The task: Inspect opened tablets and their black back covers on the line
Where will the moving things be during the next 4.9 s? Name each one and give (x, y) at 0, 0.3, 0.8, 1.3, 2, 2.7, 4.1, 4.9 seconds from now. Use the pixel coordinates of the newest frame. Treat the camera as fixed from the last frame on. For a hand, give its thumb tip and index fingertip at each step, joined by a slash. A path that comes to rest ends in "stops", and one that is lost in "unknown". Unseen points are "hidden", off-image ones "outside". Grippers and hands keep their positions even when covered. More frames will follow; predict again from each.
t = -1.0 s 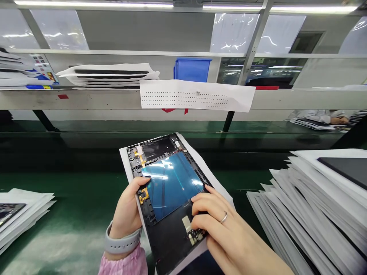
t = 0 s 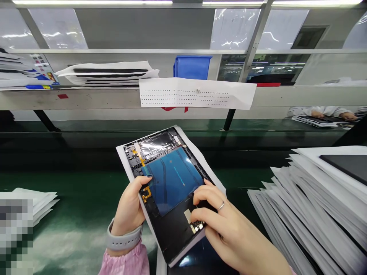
opened tablet with blue battery: (169, 191) (171, 193) (192, 204) (190, 201) (191, 202) (197, 208) (233, 234) (226, 228)
white foam sheet: (171, 191) (174, 194) (190, 204) (188, 203) (189, 203) (197, 208) (239, 229) (230, 224)
left hand: (149, 179)/(155, 172) (149, 179)/(155, 172) (155, 171)/(172, 169) (149, 168)/(170, 164) (151, 169)/(172, 162) (154, 172)/(174, 164) (167, 205)/(171, 189) (164, 185)/(169, 175)
right hand: (211, 214)/(193, 226) (219, 218)/(213, 214) (215, 182)/(231, 202) (218, 183)/(215, 164) (220, 184)/(209, 175) (223, 189)/(211, 173) unknown

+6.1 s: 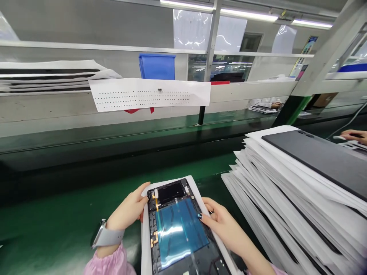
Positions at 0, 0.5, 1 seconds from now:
left hand: (145, 197)/(148, 185) (150, 201)/(152, 190) (149, 204)/(153, 196)
right hand: (196, 214)/(191, 204) (207, 219)/(201, 209) (216, 225)/(209, 218)

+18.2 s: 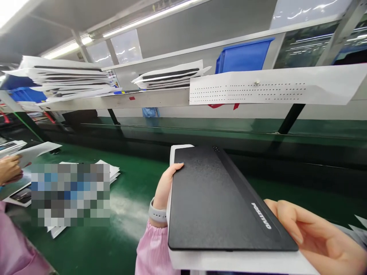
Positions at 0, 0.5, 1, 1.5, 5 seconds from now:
black tablet back cover: (215, 199) (211, 202) (218, 199) (227, 201) (236, 188)
white foam sheet: (215, 210) (209, 209) (201, 199) (208, 198) hidden
left hand: (182, 164)/(188, 165) (181, 164)/(186, 166) (188, 160)/(201, 162) (199, 168)/(208, 168) unknown
right hand: (283, 241)/(303, 245) (271, 229)/(294, 234) (243, 197)/(230, 195) (239, 200)/(225, 196) (267, 204)/(261, 184)

